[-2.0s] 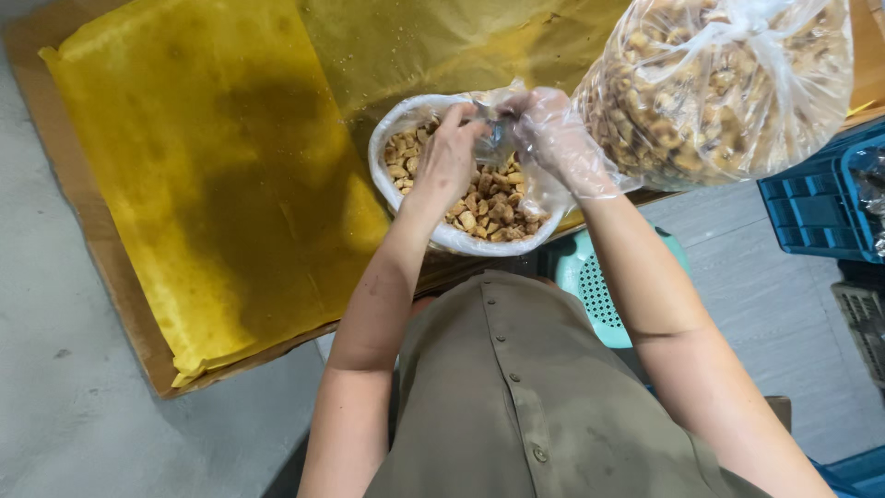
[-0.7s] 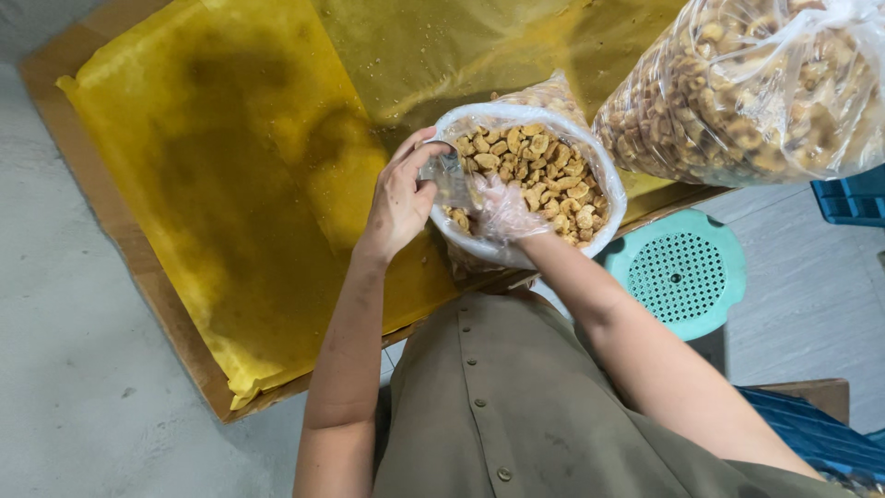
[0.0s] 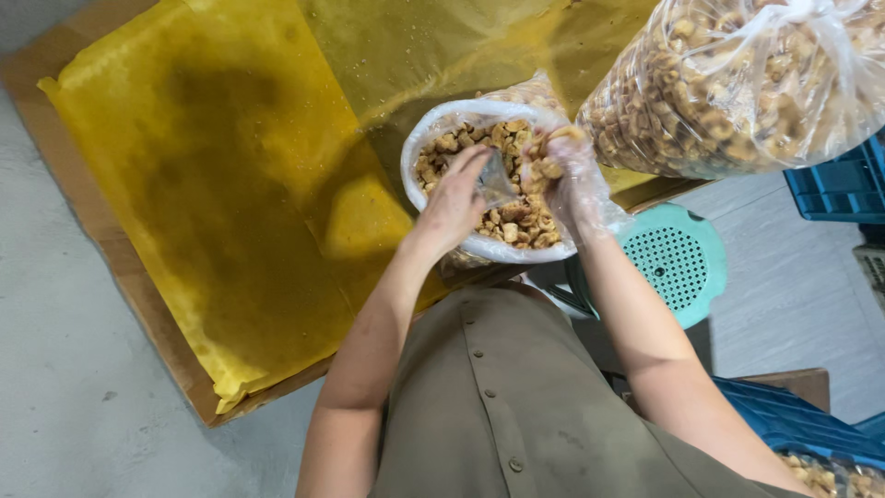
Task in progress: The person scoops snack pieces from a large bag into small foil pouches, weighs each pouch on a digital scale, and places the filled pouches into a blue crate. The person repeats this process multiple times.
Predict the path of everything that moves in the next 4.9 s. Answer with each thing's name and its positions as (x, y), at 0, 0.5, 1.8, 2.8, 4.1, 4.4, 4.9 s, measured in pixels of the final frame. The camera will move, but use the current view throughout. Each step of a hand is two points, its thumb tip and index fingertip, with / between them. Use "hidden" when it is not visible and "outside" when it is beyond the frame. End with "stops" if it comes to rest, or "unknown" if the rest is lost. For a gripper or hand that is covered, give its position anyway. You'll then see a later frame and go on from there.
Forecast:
clear-front foil pouch: (494, 180) (532, 168) (470, 175) (530, 182) (483, 166) (478, 168) (479, 174)
left hand: (477, 196)/(492, 149) (540, 197)/(514, 135) (461, 196)/(458, 147) (528, 210)/(502, 156) (466, 188)/(470, 129) (461, 193)/(467, 143) (462, 191)/(469, 141)
right hand: (548, 139)/(553, 133) (569, 125)/(587, 105) (500, 222)/(508, 180) (602, 149)/(609, 122) (491, 169)/(511, 125) (500, 178)/(512, 136) (497, 197)/(496, 172)

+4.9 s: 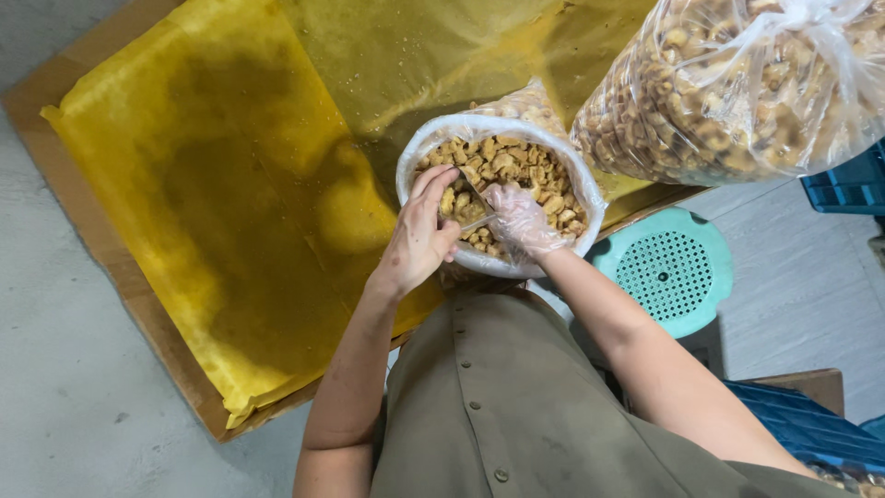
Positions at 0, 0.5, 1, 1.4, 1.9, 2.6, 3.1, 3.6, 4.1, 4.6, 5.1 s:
clear-front foil pouch: (467, 206) (487, 203) (509, 195) (521, 206) (500, 204) (472, 202) (518, 204) (716, 388) outside outside outside
left hand: (450, 225)/(457, 173) (469, 232)/(476, 173) (503, 226)/(492, 166) (504, 193)/(512, 171) (480, 216)/(496, 175) (454, 217)/(466, 177) (494, 216)/(516, 178) (711, 373)/(753, 359) outside outside outside
right hand: (493, 213)/(491, 187) (529, 180)/(535, 152) (555, 160)/(574, 135) (545, 177)/(564, 155) (609, 150)/(625, 137) (592, 181)/(603, 172) (617, 209)/(607, 187) (802, 447)/(781, 410) outside outside outside

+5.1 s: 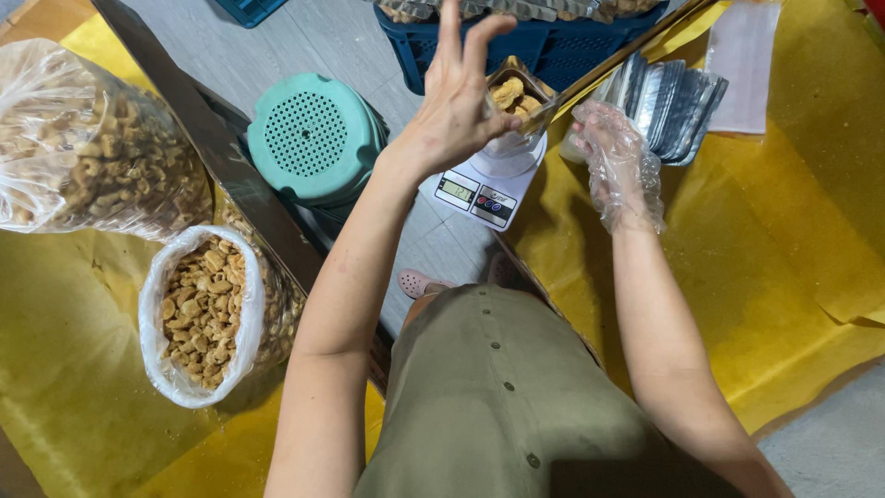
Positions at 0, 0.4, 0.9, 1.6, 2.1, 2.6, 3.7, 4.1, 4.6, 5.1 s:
clear-front foil pouch: (517, 105) (532, 113) (411, 95) (157, 262) (98, 362) (63, 418) (196, 386) (275, 330) (342, 206) outside
left hand: (516, 127)/(505, 31) (517, 141)/(522, 94) (369, 48)/(348, 53) (55, 263)/(71, 259) (48, 388)/(45, 367) (26, 393)/(21, 404) (219, 280)/(222, 271) (260, 271)/(256, 267) (308, 155)/(317, 139) outside
right hand: (587, 121)/(591, 106) (593, 138)/(594, 123) (498, 148)/(478, 158) (267, 230)/(246, 214) (216, 299)/(212, 301) (199, 319)/(215, 319) (211, 284)/(210, 284) (301, 229)/(317, 241) (379, 133)/(383, 147) outside

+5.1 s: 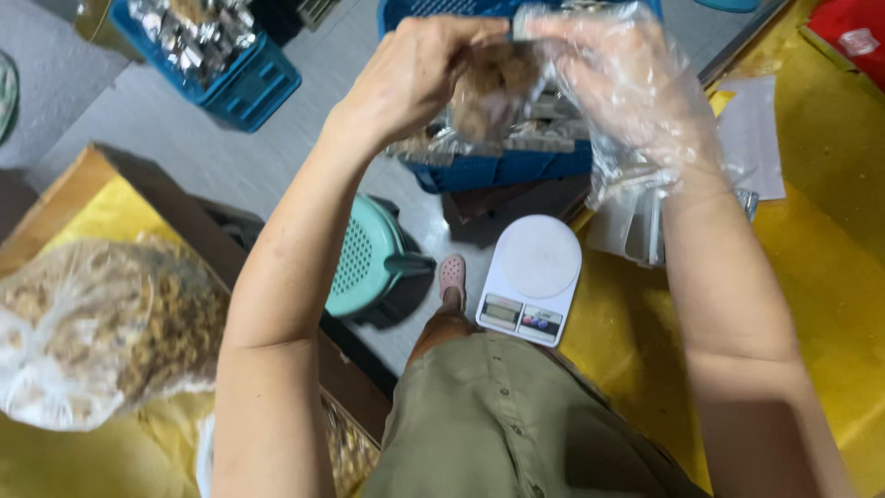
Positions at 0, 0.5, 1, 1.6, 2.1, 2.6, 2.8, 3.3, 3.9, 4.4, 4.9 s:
clear-front foil pouch: (495, 86) (496, 54) (513, 21) (513, 21) (513, 21) hidden hidden hidden hidden hidden hidden
clear-front foil pouch: hidden hidden hidden (652, 215) (642, 197) (510, 182) (399, 241) (217, 479) (264, 495) outside outside
left hand: (461, 62)/(492, 38) (469, 100)/(491, 63) (490, 114)/(499, 75) (653, 225)/(622, 200) (617, 204)/(619, 194) (478, 195)/(476, 192) (396, 279)/(389, 280) (276, 482)/(262, 479) (294, 496)/(278, 478) outside outside
right hand: (555, 64)/(536, 40) (514, 74)/(515, 60) (565, 102)/(559, 78) (714, 185)/(723, 168) (706, 171)/(710, 152) (544, 149)/(536, 136) (396, 269)/(386, 267) (283, 491)/(286, 476) (279, 495)/(271, 485) outside outside

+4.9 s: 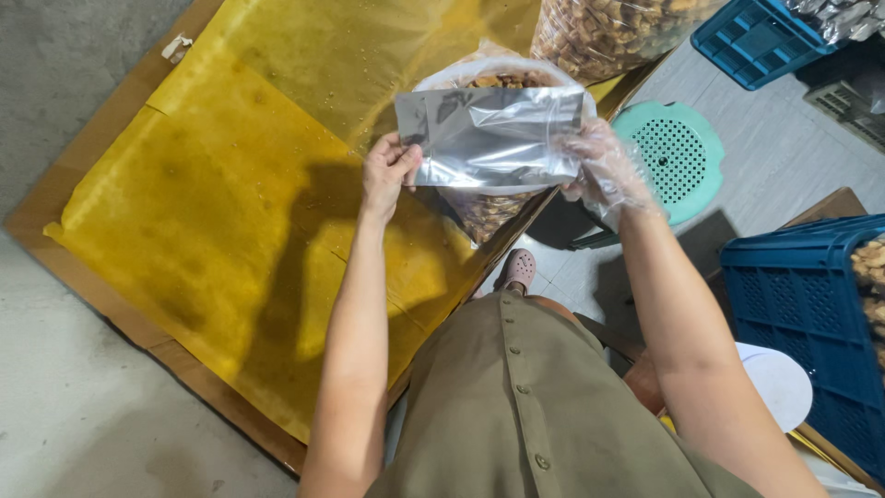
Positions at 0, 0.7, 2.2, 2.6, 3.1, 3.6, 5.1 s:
clear-front foil pouch: (489, 137) (498, 134) (530, 58) (521, 62) (516, 57) (521, 53) (534, 47)
left hand: (419, 150)/(410, 128) (434, 142)/(439, 136) (476, 87)/(476, 89) (460, 96)/(465, 98) (462, 89)/(465, 92) (470, 86)/(468, 89) (447, 84)/(456, 91)
right hand: (552, 139)/(543, 122) (535, 141)/(529, 140) (569, 39)/(563, 38) (561, 35)/(557, 36) (560, 36)/(553, 30) (556, 36)/(559, 34) outside/(600, 0)

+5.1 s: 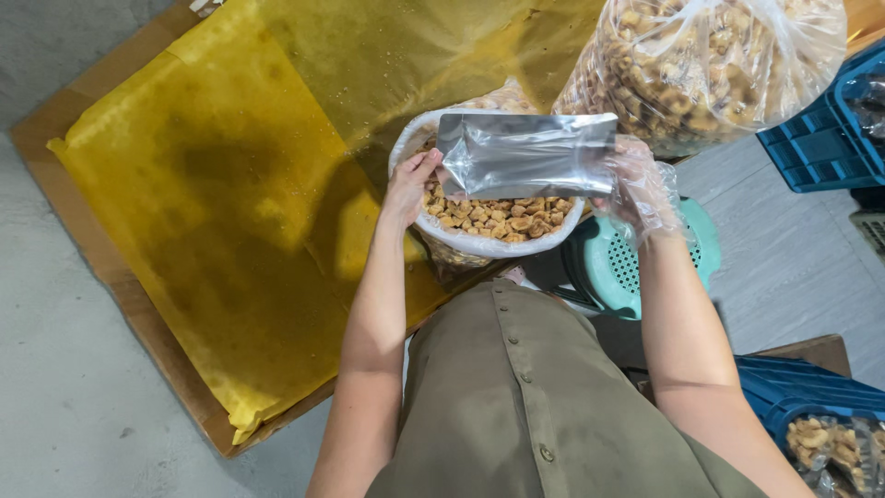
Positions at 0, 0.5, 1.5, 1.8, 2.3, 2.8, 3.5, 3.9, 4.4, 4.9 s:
clear-front foil pouch: (526, 155) (500, 142) (408, 140) (413, 142) (438, 149) (522, 151) (538, 157) (520, 152) (482, 152) (481, 151)
handful of golden snack pieces: hidden hidden hidden hidden (486, 189) (574, 114) (562, 131) hidden hidden hidden
left hand: (435, 154)/(444, 159) (482, 133)/(491, 133) (378, 153)/(388, 111) (384, 154)/(398, 113) (409, 165)/(424, 122) (532, 173)/(520, 135) (536, 188)/(525, 130) (524, 164)/(519, 119) (469, 164)/(472, 116) (467, 169)/(469, 128)
right hand: (599, 147)/(595, 145) (514, 144)/(494, 132) (449, 199)/(456, 169) (460, 209)/(461, 166) (474, 199)/(469, 175) (621, 94)/(592, 76) (596, 104)/(594, 103) (551, 123)/(544, 125) (508, 198)/(557, 168) (498, 228)/(497, 186)

